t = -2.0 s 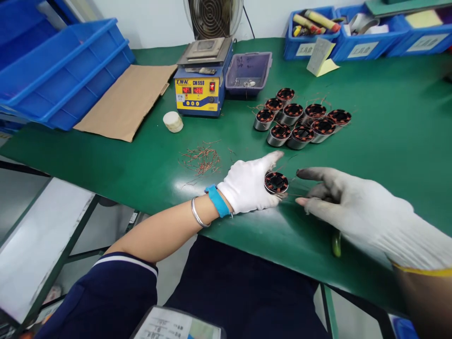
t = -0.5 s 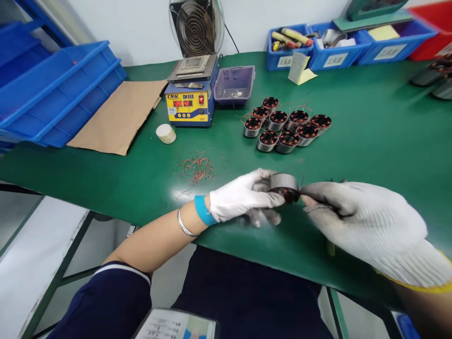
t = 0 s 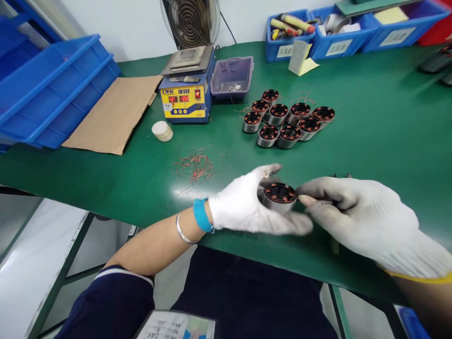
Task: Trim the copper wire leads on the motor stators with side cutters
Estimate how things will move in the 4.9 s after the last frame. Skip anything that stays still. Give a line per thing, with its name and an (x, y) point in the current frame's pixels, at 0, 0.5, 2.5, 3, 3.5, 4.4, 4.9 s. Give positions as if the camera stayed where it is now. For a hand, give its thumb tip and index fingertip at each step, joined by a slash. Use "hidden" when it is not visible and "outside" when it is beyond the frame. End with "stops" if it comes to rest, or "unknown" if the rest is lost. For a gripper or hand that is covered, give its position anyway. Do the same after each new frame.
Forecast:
round metal stator with copper windings: (280, 197) (266, 196) (280, 185) (286, 195) (287, 203) (276, 199) (269, 197)
left hand: (299, 217)/(280, 172) (279, 213)/(266, 174) unknown
right hand: (304, 196)/(298, 200) (299, 186)/(292, 182) (286, 202)/(292, 196) (288, 216)/(292, 197) (300, 203)/(291, 200) (298, 195)/(290, 199) (294, 195)/(285, 197)

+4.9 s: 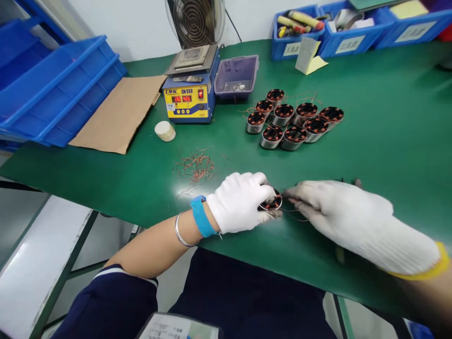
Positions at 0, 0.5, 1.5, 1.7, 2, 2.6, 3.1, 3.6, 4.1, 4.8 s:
left hand: (275, 212)/(268, 200) (290, 210)/(269, 195) (286, 217)/(261, 202) (284, 209)/(264, 192) (266, 203)/(272, 184) (226, 143)/(228, 136) (276, 216)/(256, 202) (282, 209)/(269, 178) (278, 203)/(267, 179) (286, 209)/(278, 180)
right hand: (297, 199)/(288, 201) (285, 199)/(292, 206) (293, 196)/(281, 190) (329, 188)/(325, 181) (268, 209)/(271, 193) (271, 203)/(277, 201) (276, 214)/(281, 185) (294, 188)/(287, 175) (296, 204)/(289, 204) unknown

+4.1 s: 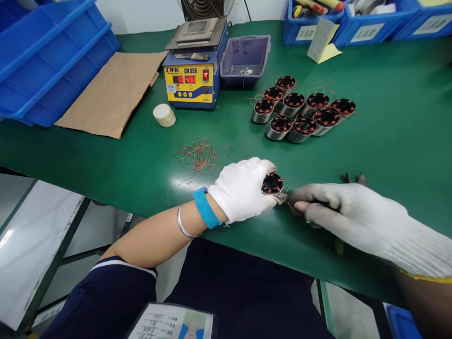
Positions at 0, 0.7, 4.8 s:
round metal stator with copper windings: (272, 186) (279, 185) (259, 198)
left hand: (282, 195)/(272, 171) (291, 201)/(284, 172) (277, 179)/(279, 156)

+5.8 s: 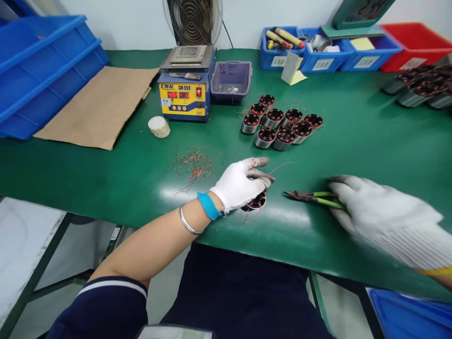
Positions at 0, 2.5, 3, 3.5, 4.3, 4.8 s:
round metal stator with copper windings: (255, 201) (259, 189) (265, 192) (258, 201) stops
green-handled side cutters: (316, 198) (329, 184) (329, 184) (329, 184) (329, 184) (316, 184)
left hand: (267, 182)/(267, 161) (276, 203)/(255, 201) (286, 207)/(267, 203) (278, 187)/(260, 159) (267, 182)/(260, 156) (268, 183)/(261, 155)
right hand: (329, 201)/(326, 193) (252, 170)/(255, 179) (254, 180)/(258, 187) (319, 220)/(321, 168) (362, 243)/(338, 181) unknown

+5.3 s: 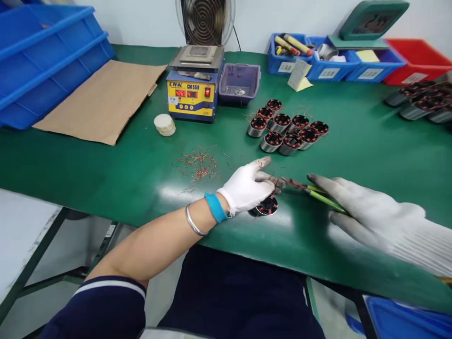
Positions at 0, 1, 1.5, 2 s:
green-handled side cutters: (312, 191) (306, 183) (305, 176) (332, 188)
left hand: (272, 186)/(269, 160) (272, 186)/(273, 160) (272, 187)/(267, 160) (265, 164)/(255, 144)
right hand: (327, 207)/(309, 182) (315, 191)/(300, 178) (315, 186)/(302, 172) (268, 216)/(263, 200)

